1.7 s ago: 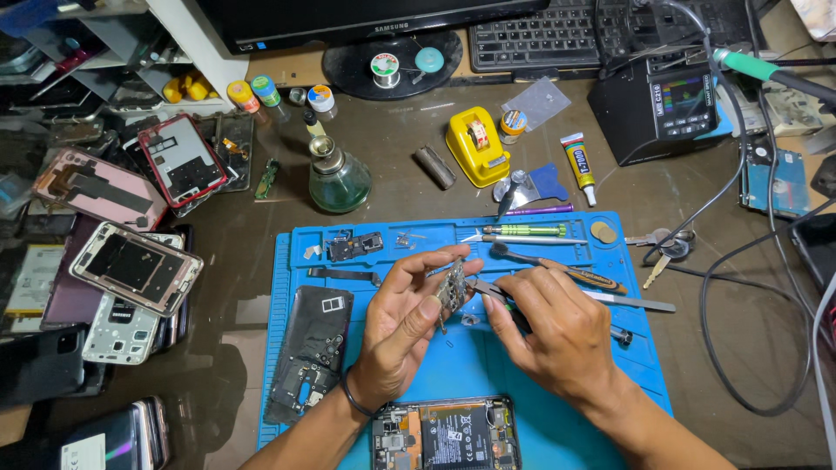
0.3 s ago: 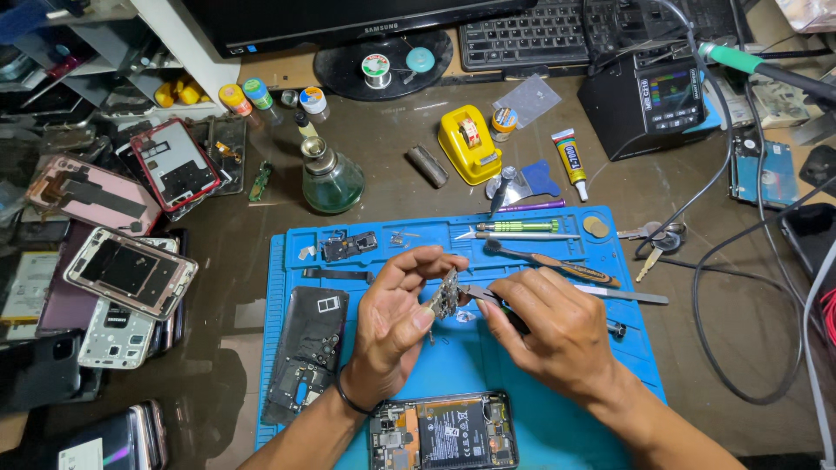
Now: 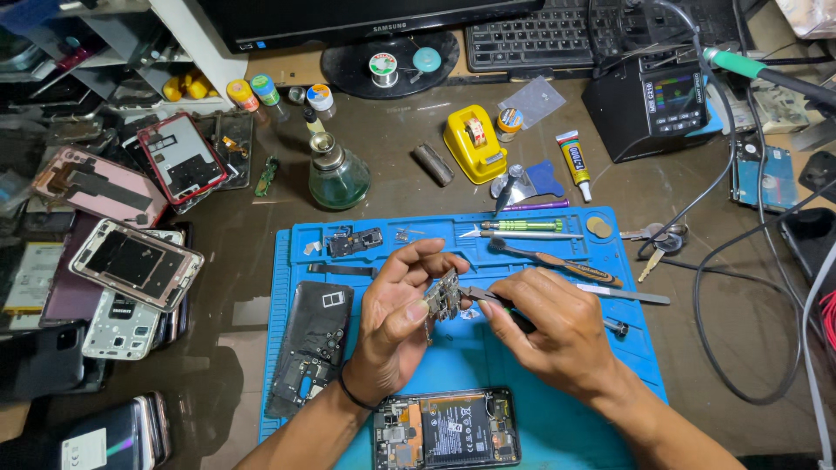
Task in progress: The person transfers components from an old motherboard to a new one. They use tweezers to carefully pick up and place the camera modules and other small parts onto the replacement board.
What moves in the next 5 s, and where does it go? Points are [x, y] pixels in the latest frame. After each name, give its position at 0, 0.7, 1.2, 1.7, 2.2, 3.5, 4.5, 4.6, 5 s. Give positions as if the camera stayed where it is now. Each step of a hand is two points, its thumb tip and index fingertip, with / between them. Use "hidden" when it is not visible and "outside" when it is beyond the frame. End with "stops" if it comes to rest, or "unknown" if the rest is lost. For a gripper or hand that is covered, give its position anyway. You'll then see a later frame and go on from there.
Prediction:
small phone motherboard: [443, 296] [431, 297] [431, 280] [437, 282] [430, 279] [442, 286] [457, 297] [458, 298] [451, 299]
left hand: [420, 308]/[441, 247] [398, 298]/[434, 250] [406, 284]/[432, 242] [407, 289]/[436, 243] [390, 276]/[436, 240] [414, 293]/[449, 246] [443, 323]/[456, 252] [442, 324]/[455, 253] [427, 318]/[450, 252]
right hand: [483, 304]/[493, 298] [481, 305]/[488, 298] [485, 291]/[495, 278] [482, 287]/[493, 276] [482, 289]/[494, 274] [482, 289]/[497, 277] [497, 291]/[527, 306] [497, 292]/[526, 305] [498, 295]/[512, 296]

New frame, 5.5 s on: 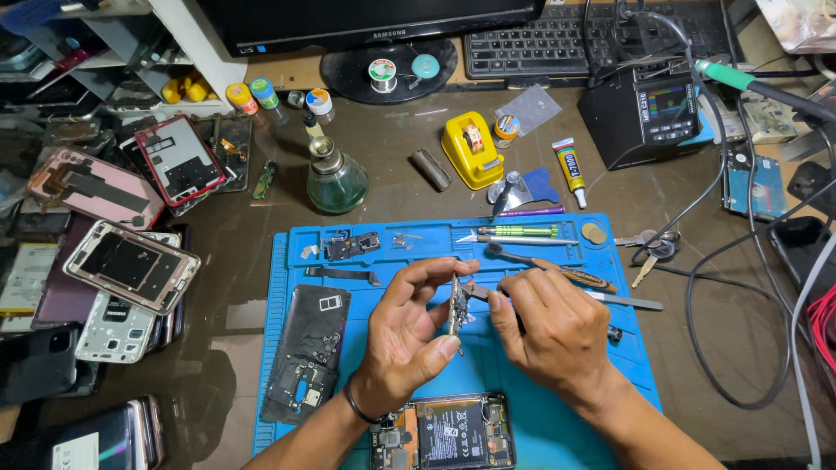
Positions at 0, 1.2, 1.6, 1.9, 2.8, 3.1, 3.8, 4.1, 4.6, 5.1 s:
small phone motherboard: [457, 305] [449, 306] [446, 297] [441, 296] [440, 296] [445, 298] [458, 306] [461, 308] stops
left hand: [452, 340]/[454, 266] [424, 320]/[446, 256] [421, 311]/[441, 249] [409, 304]/[436, 248] [404, 293]/[441, 251] [418, 318]/[445, 256] [451, 342]/[454, 273] [460, 347]/[456, 276] [464, 344]/[457, 271] [461, 346]/[450, 270]
right hand: [492, 294]/[503, 292] [496, 299]/[508, 291] [502, 293]/[514, 285] [496, 294]/[509, 289] [497, 294]/[505, 293] [497, 292]/[506, 294] [496, 292]/[504, 298] [496, 292]/[507, 299] [493, 293]/[511, 306] [496, 300]/[521, 316]

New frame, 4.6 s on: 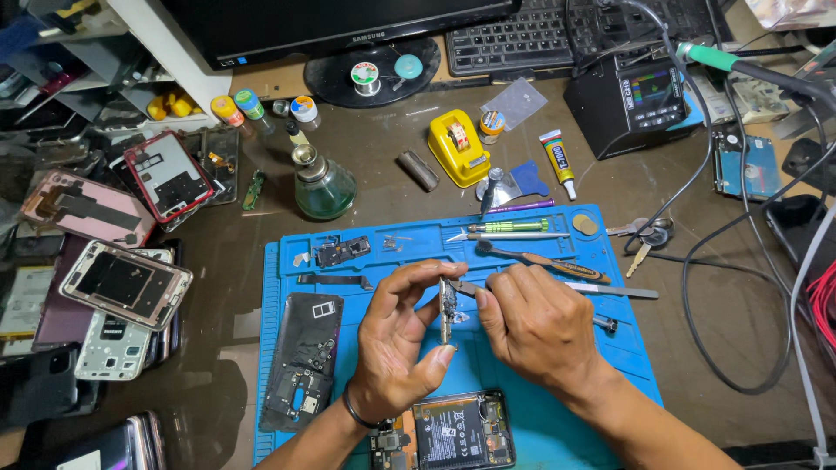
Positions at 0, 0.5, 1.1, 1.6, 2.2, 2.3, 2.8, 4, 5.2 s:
left hand: [449, 345]/[439, 272] [446, 347]/[433, 272] [438, 345]/[425, 265] [429, 340]/[415, 258] [432, 341]/[423, 260] [431, 340]/[422, 260] [427, 335]/[419, 254] [422, 336]/[418, 257] [428, 332]/[422, 257]
right hand: [481, 291]/[500, 303] [484, 298]/[511, 312] [485, 298]/[507, 311] [483, 297]/[496, 301] [489, 300]/[505, 317] [488, 299]/[503, 325] [488, 301]/[505, 314] [485, 303]/[505, 319] [484, 298]/[509, 312]

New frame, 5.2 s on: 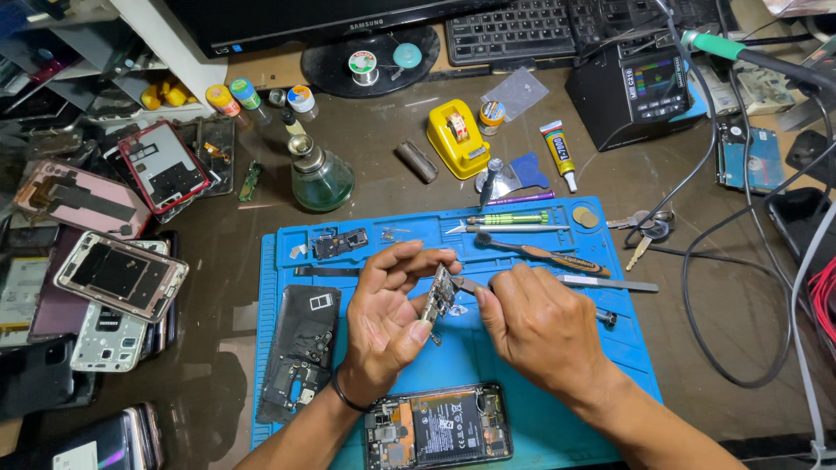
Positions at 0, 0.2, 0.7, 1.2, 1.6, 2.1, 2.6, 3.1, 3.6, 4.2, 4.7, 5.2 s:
small phone motherboard: [439, 294] [440, 296] [437, 292] [435, 291] [438, 293] [441, 289] [438, 291] [437, 289] [441, 294] [419, 276] [411, 275] [410, 275]
green and black handled cutting pliers: [472, 287] [471, 293] [469, 287] [469, 285] [470, 285] [473, 285] [472, 288] [469, 281] [474, 289] [491, 280] [487, 296] [486, 297]
left hand: [425, 324]/[419, 248] [421, 325]/[417, 248] [420, 325]/[414, 248] [422, 324]/[415, 247] [425, 325]/[417, 249] [427, 322]/[414, 247] [422, 321]/[415, 243] [425, 318]/[413, 243] [425, 325]/[416, 246] [389, 262]/[417, 234] [420, 286]/[416, 235] [418, 285]/[416, 232]
right hand: [482, 290]/[507, 305] [484, 292]/[493, 320] [483, 291]/[488, 309] [482, 289]/[491, 299] [481, 288]/[497, 302] [486, 278]/[501, 307] [487, 281]/[488, 314] [479, 282]/[502, 298] [487, 287]/[501, 306] [480, 288]/[491, 268] [470, 299]/[483, 269] [471, 298]/[484, 273]

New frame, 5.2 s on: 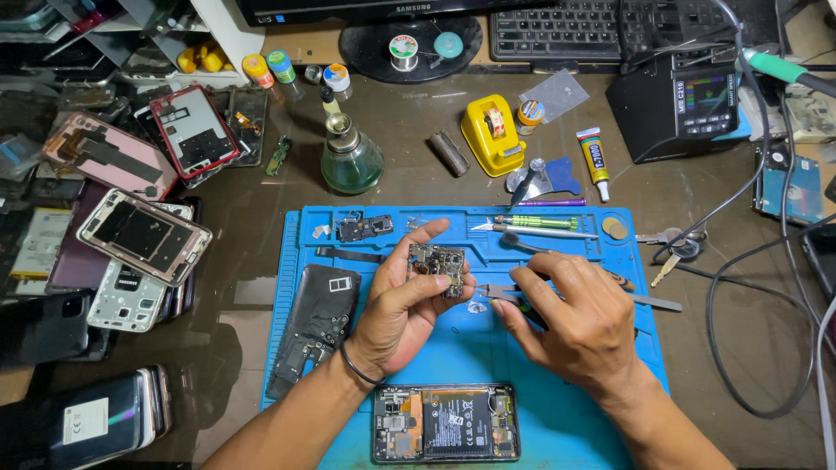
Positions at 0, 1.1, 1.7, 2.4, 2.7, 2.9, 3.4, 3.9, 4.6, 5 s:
small phone motherboard: [438, 268] [445, 272] [448, 277] [449, 280] [449, 281] [449, 280] [447, 278] [449, 280] stops
left hand: [446, 278]/[447, 225] [460, 288]/[444, 228] [463, 293]/[448, 232] [461, 296]/[449, 233] [459, 296]/[448, 234] [458, 295]/[448, 233] [459, 295]/[447, 233] [461, 296]/[448, 233] stops
right hand: [500, 297]/[515, 273] [495, 289]/[513, 270] [495, 292]/[511, 271] [492, 299]/[511, 280] [491, 299]/[508, 279] [491, 301]/[509, 280] [489, 300]/[511, 283] [490, 299]/[514, 282] [489, 297]/[521, 292] [492, 301]/[515, 306]

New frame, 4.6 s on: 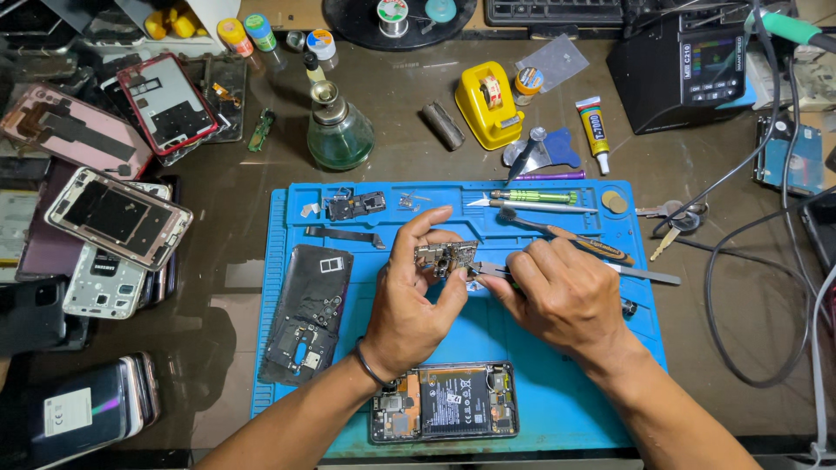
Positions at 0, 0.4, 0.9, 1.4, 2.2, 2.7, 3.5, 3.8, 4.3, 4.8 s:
green and black handled cutting pliers: [503, 273] [502, 275] [500, 270] [501, 271] [515, 266] [530, 272] [529, 270] [528, 280] [526, 278] [518, 295]
left hand: [459, 274]/[446, 212] [462, 277]/[451, 214] [459, 273]/[442, 210] [462, 274]/[446, 213] [461, 270]/[443, 208] [464, 274]/[452, 215] [468, 280]/[464, 233] stops
right hand: [487, 274]/[520, 269] [489, 279]/[512, 283] [485, 273]/[510, 263] [485, 274]/[518, 269] [498, 268]/[518, 256] [489, 269]/[499, 262] [502, 264]/[498, 261] [503, 266]/[499, 271] [498, 266]/[498, 268] [491, 277]/[495, 272]

